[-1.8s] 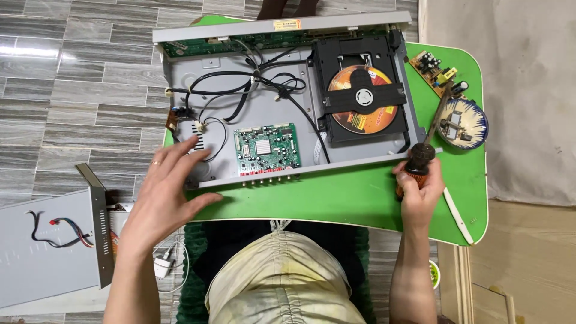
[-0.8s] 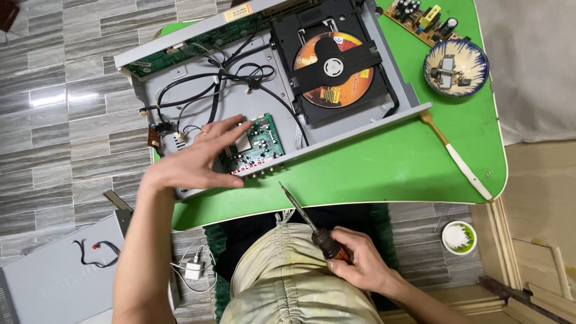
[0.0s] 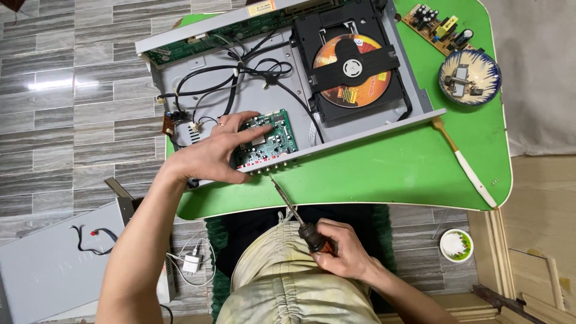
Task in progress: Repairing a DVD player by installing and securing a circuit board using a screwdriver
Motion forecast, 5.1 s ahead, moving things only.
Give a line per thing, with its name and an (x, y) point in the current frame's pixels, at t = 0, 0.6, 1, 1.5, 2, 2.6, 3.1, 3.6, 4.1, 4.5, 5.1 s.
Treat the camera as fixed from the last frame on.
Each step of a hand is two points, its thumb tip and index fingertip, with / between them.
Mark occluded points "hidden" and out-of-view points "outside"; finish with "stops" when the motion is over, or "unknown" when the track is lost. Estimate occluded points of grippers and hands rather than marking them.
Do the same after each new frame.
orange and black screwdriver: (308, 232) (307, 233) (311, 231) (311, 231) (310, 230) (315, 227) (321, 224) stops
left hand: (244, 183)/(269, 127) (250, 180)/(263, 159) (252, 183)/(264, 146) (253, 180)/(262, 142) (254, 180)/(259, 142) (255, 178)/(256, 142) (257, 175)/(259, 140) stops
right hand: (318, 259)/(319, 248) (315, 260)/(310, 247) (318, 258)/(308, 242) (318, 261)/(306, 242) (316, 260)/(305, 242) (331, 250)/(312, 236) (330, 247)/(324, 226) (335, 250)/(330, 231) (333, 247)/(325, 234) (329, 257)/(325, 238) (336, 249)/(329, 231)

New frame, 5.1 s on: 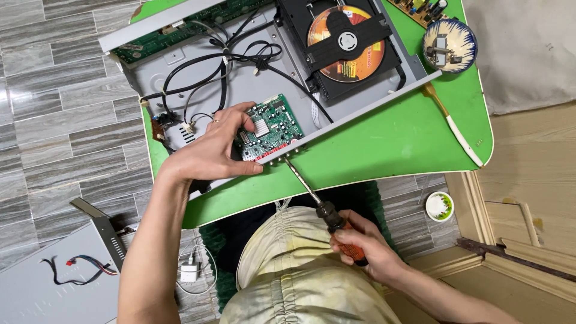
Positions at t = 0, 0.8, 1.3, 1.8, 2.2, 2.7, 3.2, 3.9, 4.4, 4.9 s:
right hand: (342, 233)/(331, 217) (345, 213)/(322, 230) (344, 214)/(323, 233) (347, 212)/(327, 224) (343, 226)/(331, 219) (349, 229)/(336, 219) (344, 222)/(329, 213) (342, 229)/(330, 222) (342, 234)/(335, 218) (345, 226)/(332, 216)

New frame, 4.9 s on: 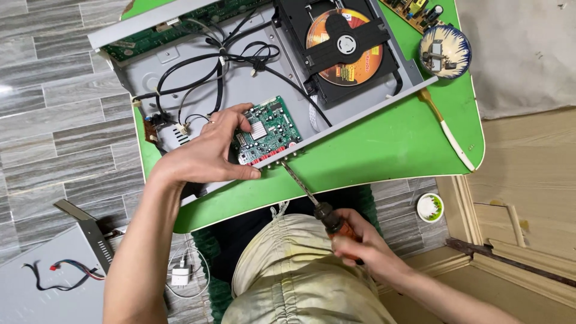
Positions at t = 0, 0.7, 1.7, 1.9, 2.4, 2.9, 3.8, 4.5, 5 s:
left hand: (255, 177)/(245, 135) (255, 179)/(247, 136) (250, 184)/(248, 127) (252, 189)/(248, 128) (249, 186)/(247, 139) (251, 184)/(244, 142) (251, 184)/(240, 151) stops
right hand: (342, 228)/(329, 217) (351, 222)/(337, 228) (342, 238)/(337, 218) (337, 232)/(331, 216) (334, 236)/(322, 238) (337, 228)/(318, 232) (341, 217)/(316, 235) (345, 220)/(320, 225) (344, 215)/(319, 229)

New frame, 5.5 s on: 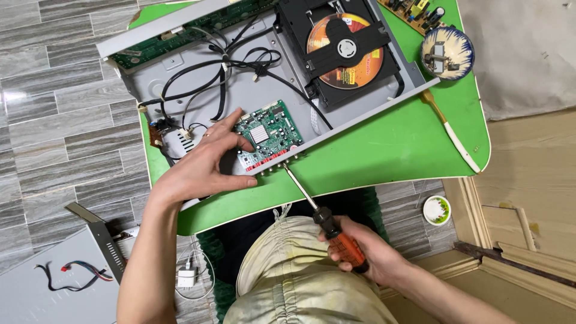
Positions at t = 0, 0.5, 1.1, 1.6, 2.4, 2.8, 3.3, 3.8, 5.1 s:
left hand: (249, 184)/(245, 155) (251, 185)/(263, 161) (251, 185)/(263, 161) (251, 186)/(262, 162) stops
right hand: (343, 222)/(320, 228) (341, 223)/(318, 231) (339, 218)/(316, 228) (339, 222)/(314, 234) (338, 225)/(319, 227) (335, 220)/(309, 237) (333, 226)/(309, 235) (334, 220)/(310, 236) (337, 219)/(320, 232)

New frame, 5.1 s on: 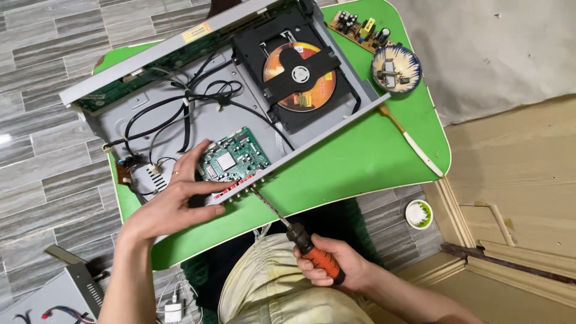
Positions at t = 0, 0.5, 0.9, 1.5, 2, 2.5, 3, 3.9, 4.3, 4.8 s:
orange and black screwdriver: (296, 232) (375, 203) (454, 70) (396, 72) (393, 67) (415, 44) (410, 38) (388, 67) (411, 35) (405, 106)
left hand: (220, 215)/(232, 190) (220, 217)/(233, 190) (219, 221)/(224, 176) (239, 219)/(232, 178) (222, 223)/(213, 192) (305, 224)/(308, 205) (372, 159)/(383, 149) (385, 110)/(399, 107) (366, 165)/(372, 153) (274, 195)/(287, 167)
right hand: (315, 238)/(300, 253) (373, 242)/(358, 219) (444, 96)/(454, 81) (403, 91)/(407, 77) (397, 87)/(405, 70) (410, 72)/(420, 63) (407, 71)/(419, 62) (412, 91)/(428, 61) (409, 65)/(425, 55) (399, 125)/(409, 105)

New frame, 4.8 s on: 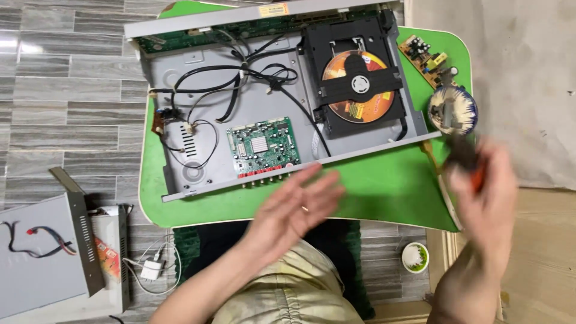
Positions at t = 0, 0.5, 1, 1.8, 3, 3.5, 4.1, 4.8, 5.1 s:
orange and black screwdriver: (459, 148) (334, 227) (334, 226) (329, 241) (303, 247) (298, 244) (296, 242) (301, 238) (306, 240)
small metal screw: hidden (275, 187) (275, 185) (285, 198) (273, 190) (274, 182) (273, 182) (276, 181) (279, 181)
left hand: (307, 192)/(327, 170) (257, 171)/(269, 136) (265, 174)/(279, 139) (284, 189)/(291, 149) (255, 187)/(266, 164) (257, 188)/(265, 166) (256, 189)/(267, 165) (255, 189)/(269, 162) (258, 188)/(268, 167)
right hand: (447, 165)/(463, 149) (337, 245)/(346, 220) (336, 241)/(346, 219) (330, 260)/(330, 233) (306, 271)/(307, 264) (298, 267)/(304, 264) (296, 266)/(305, 264) (308, 260)/(298, 249) (308, 265)/(303, 244)

